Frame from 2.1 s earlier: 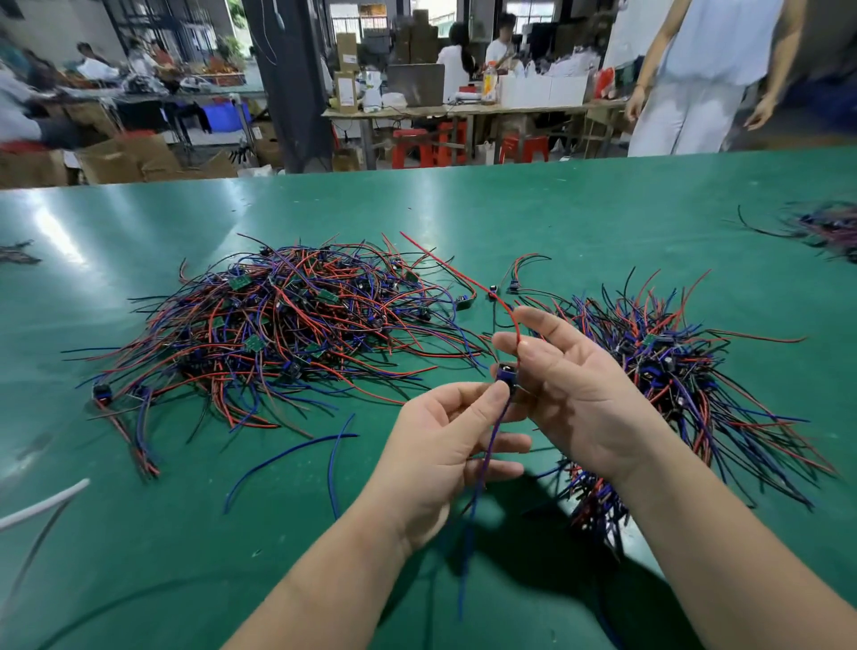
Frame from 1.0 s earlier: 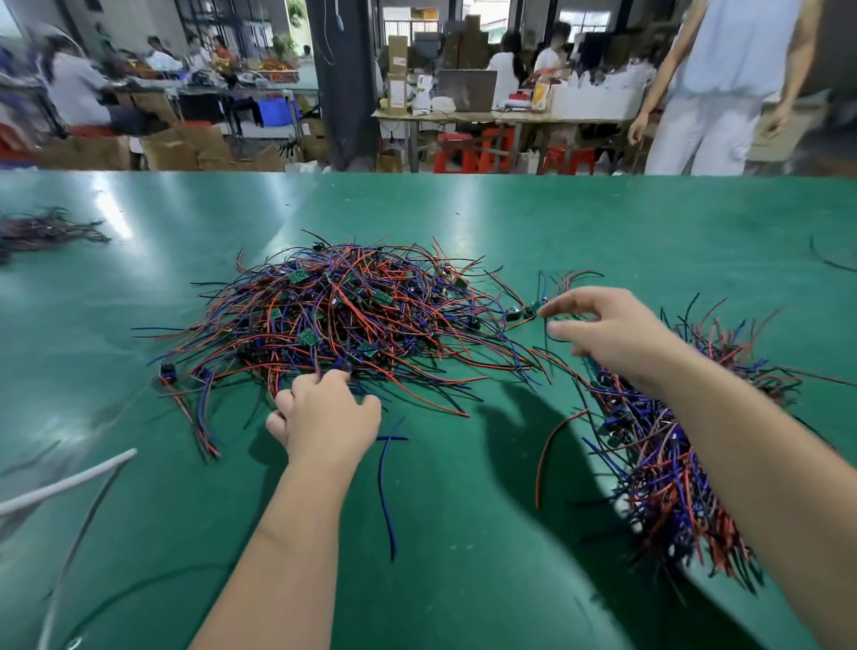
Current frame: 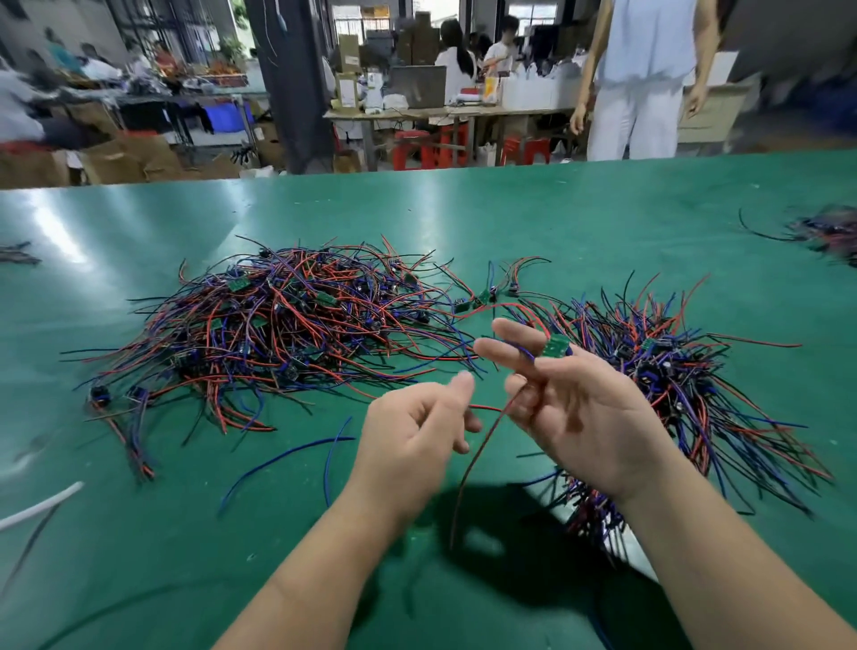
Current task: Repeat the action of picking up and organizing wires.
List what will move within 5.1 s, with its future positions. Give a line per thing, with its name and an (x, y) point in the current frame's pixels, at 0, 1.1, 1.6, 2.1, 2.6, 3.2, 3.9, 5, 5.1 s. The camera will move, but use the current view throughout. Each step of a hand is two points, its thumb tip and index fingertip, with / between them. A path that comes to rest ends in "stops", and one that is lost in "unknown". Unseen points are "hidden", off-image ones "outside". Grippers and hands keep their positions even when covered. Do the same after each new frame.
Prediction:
small circuit module with colored wires: (554, 347) (499, 367) (474, 399) (480, 453) (460, 380) (488, 408) (564, 475) (522, 361) (577, 331)
left hand: (473, 375)/(469, 444) (468, 428)/(490, 426) (490, 413)/(483, 417) (498, 459)/(521, 455) (503, 403)/(470, 384) (486, 386)/(506, 410) (571, 492)/(554, 491) (452, 366)/(479, 372) (377, 344)/(401, 337)
right hand: (534, 367)/(492, 333) (524, 351)/(498, 346) (512, 362)/(493, 368) (611, 318)/(603, 308) (484, 385)/(469, 375) (495, 381)/(481, 393) (591, 323)/(573, 328) (509, 376)/(510, 345) (560, 343)/(563, 314)

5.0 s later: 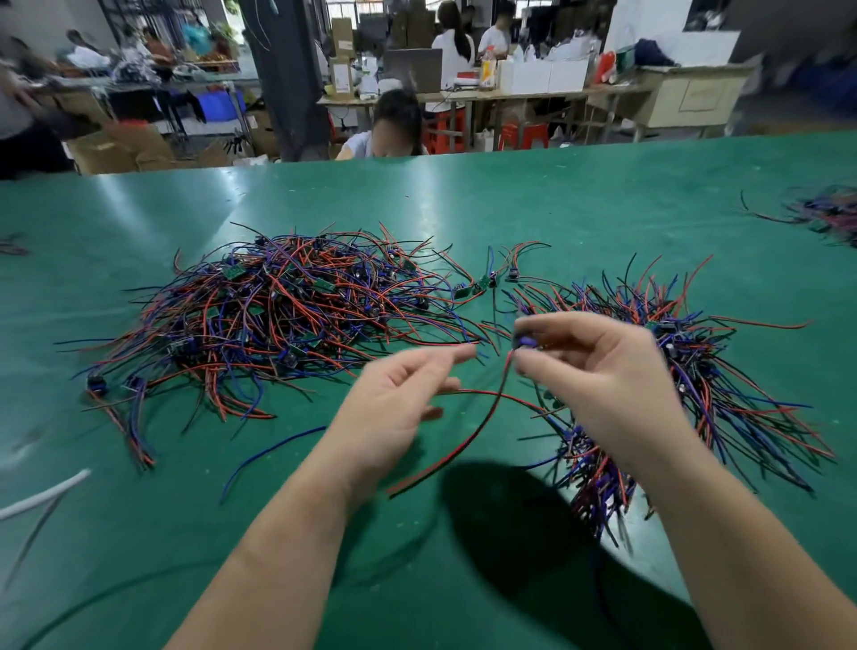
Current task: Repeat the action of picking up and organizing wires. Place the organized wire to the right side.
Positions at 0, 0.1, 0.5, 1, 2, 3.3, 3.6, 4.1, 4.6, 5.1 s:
small circuit module with colored wires: (525, 343) (580, 311) hidden hidden hidden hidden hidden hidden hidden hidden
small circuit module with colored wires: hidden hidden hidden (308, 369) (498, 366) (640, 519) (497, 350) (524, 351) (501, 396) (500, 498)
left hand: (453, 349)/(481, 355) (377, 328)/(401, 321) (294, 377)/(282, 350) (305, 363)/(299, 361) (491, 372)/(483, 364) (644, 534)/(631, 542) (517, 366)/(489, 357) (517, 388)/(511, 362) (519, 406)/(514, 412) (509, 524)/(495, 506)
right hand: (511, 358)/(513, 326) (563, 324)/(566, 294) (625, 332)/(638, 288) (586, 337)/(579, 300) (510, 341)/(475, 348) (646, 292)/(640, 291) (522, 364)/(529, 335) (529, 331)/(526, 336) (498, 362)/(512, 382) (558, 316)/(553, 340)

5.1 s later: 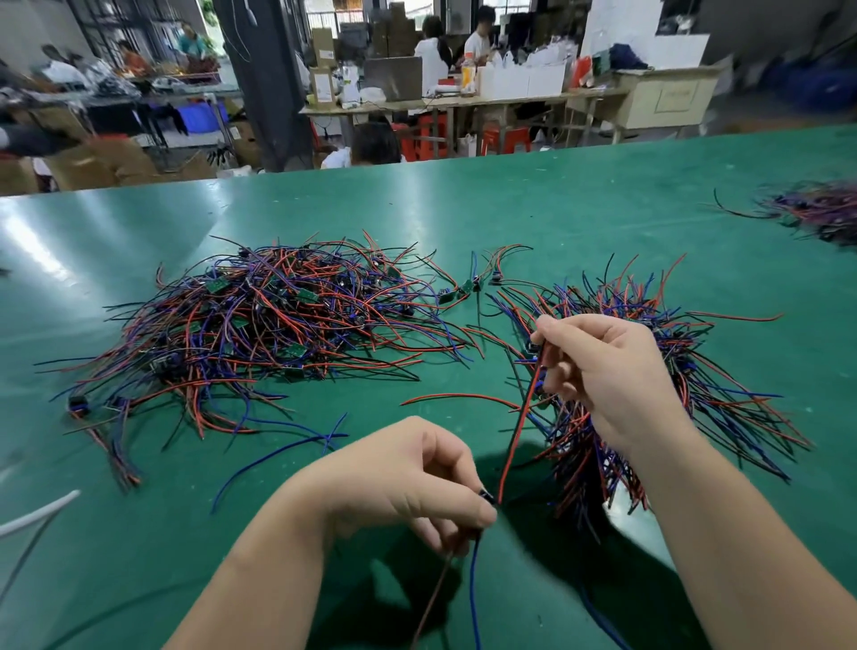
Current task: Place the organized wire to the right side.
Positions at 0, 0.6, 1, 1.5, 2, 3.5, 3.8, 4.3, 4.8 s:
small circuit module with colored wires: (485, 500) (468, 391) (508, 388) (566, 384) (634, 380) stops
small circuit module with colored wires: hidden hidden hidden (305, 341) (474, 373) (504, 346) (517, 350) (487, 386) (506, 416)
left hand: (493, 525)/(479, 508) (448, 374)/(461, 407) (294, 367)/(295, 334) (307, 337)/(303, 336) (470, 374)/(488, 390) (446, 374)/(456, 397) (439, 342)/(451, 361) (490, 381)/(507, 408) (534, 411)/(533, 432)
right hand: (536, 319)/(532, 341) (448, 414)/(444, 387) (593, 335)/(610, 295) (552, 334)/(534, 318) (491, 360)/(463, 339) (533, 325)/(521, 320) (543, 318)/(532, 327) (495, 354)/(487, 351) (648, 290)/(627, 291)

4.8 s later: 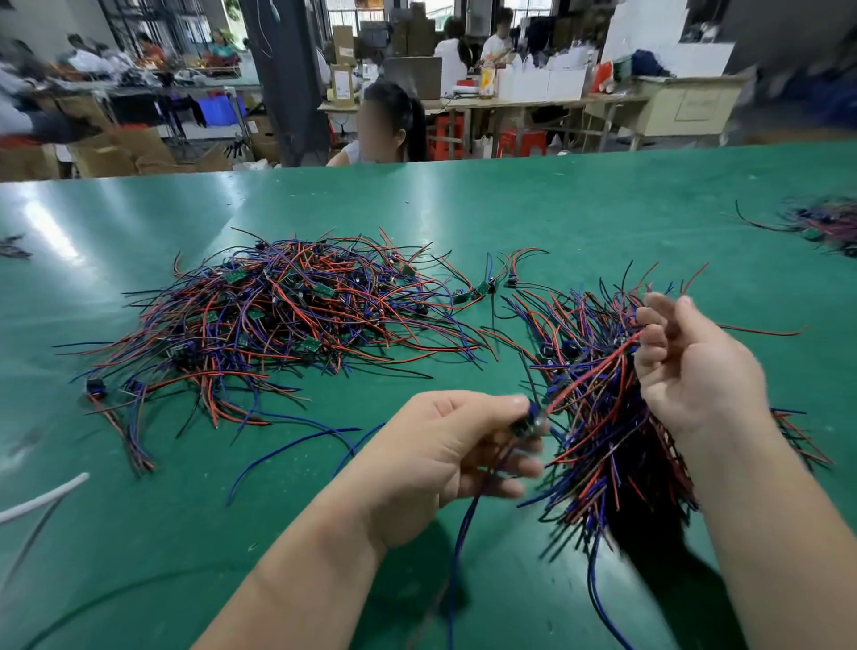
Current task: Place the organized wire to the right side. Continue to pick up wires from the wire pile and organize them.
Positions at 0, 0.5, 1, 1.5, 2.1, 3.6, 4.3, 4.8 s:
small circuit module with colored wires: (528, 420) (460, 342) (558, 364) (528, 460) (482, 393) hidden hidden hidden
small circuit module with colored wires: hidden hidden hidden hidden hidden (373, 319) (434, 324) (479, 394)
left hand: (558, 416)/(555, 437) (457, 343)/(473, 346) (497, 374)/(478, 299) (549, 452)/(540, 458) (487, 382)/(485, 387) (374, 324)/(375, 317) (431, 331)/(464, 340) (485, 383)/(502, 404)
right hand: (672, 299)/(650, 300) (497, 386)/(485, 355) (545, 327)/(535, 347) (549, 326)/(557, 347) (458, 417)/(460, 374) (512, 353)/(498, 335) (490, 414)/(467, 371) (505, 382)/(490, 377)

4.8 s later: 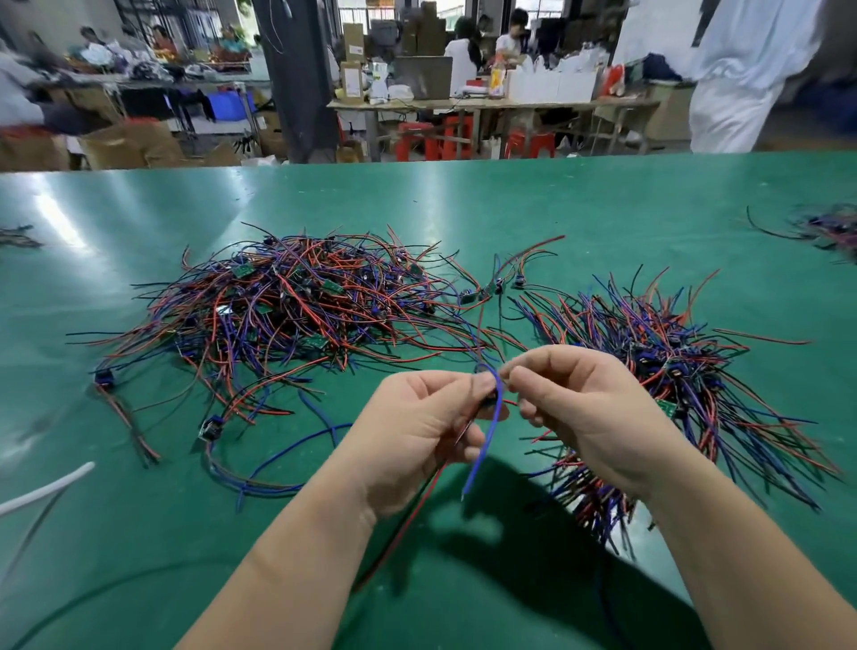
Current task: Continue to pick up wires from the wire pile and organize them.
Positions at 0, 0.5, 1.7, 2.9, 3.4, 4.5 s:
small circuit module with colored wires: (487, 394) (503, 410) (466, 434) (514, 446) (514, 449) (509, 411)
left hand: (495, 384)/(510, 405) (524, 417)/(524, 443) (472, 441)/(478, 442) (523, 455)/(526, 466) (526, 463)/(520, 473) (523, 387)/(521, 409)
right hand: (515, 383)/(499, 377) (493, 409)/(496, 398) (561, 379)/(571, 381) (606, 316)/(593, 324) (628, 305)/(596, 326) (510, 372)/(511, 367)

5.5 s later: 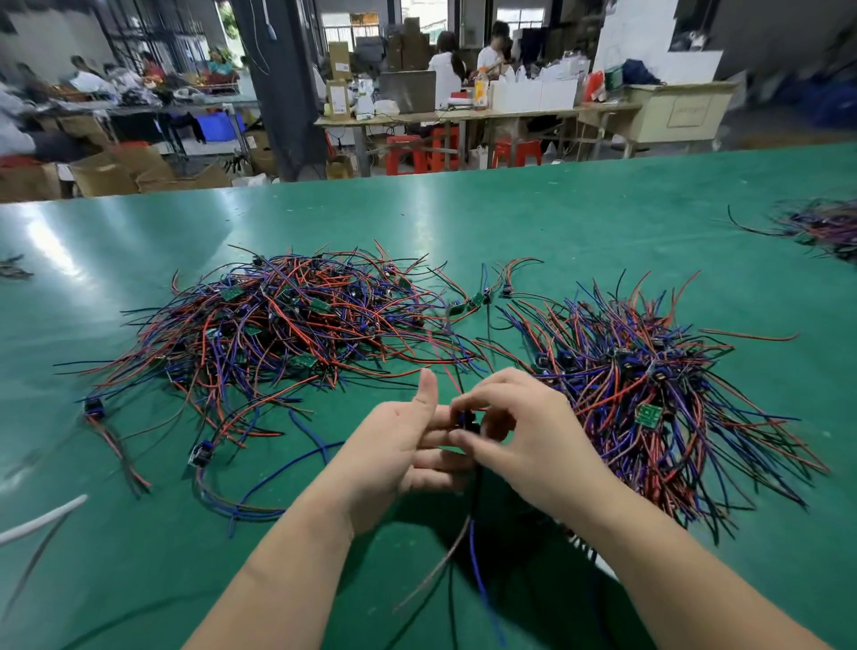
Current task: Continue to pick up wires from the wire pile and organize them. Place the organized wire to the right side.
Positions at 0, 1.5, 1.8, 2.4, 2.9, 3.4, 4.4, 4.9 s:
small circuit module with colored wires: (201, 454) (462, 431) (483, 385) (503, 455) (503, 531) (452, 366) (546, 492) (481, 417)
left hand: (436, 374)/(488, 429) (399, 335)/(424, 343) (473, 384)/(501, 417) (515, 448)/(509, 448) (508, 546)/(522, 531) (462, 391)/(447, 372) (557, 503)/(533, 503) (475, 399)/(482, 425)
right hand: (451, 436)/(446, 411) (467, 416)/(458, 398) (490, 386)/(487, 367) (517, 354)/(509, 351) (539, 324)/(508, 322) (473, 411)/(462, 389) (583, 313)/(570, 314) (458, 432)/(450, 395)

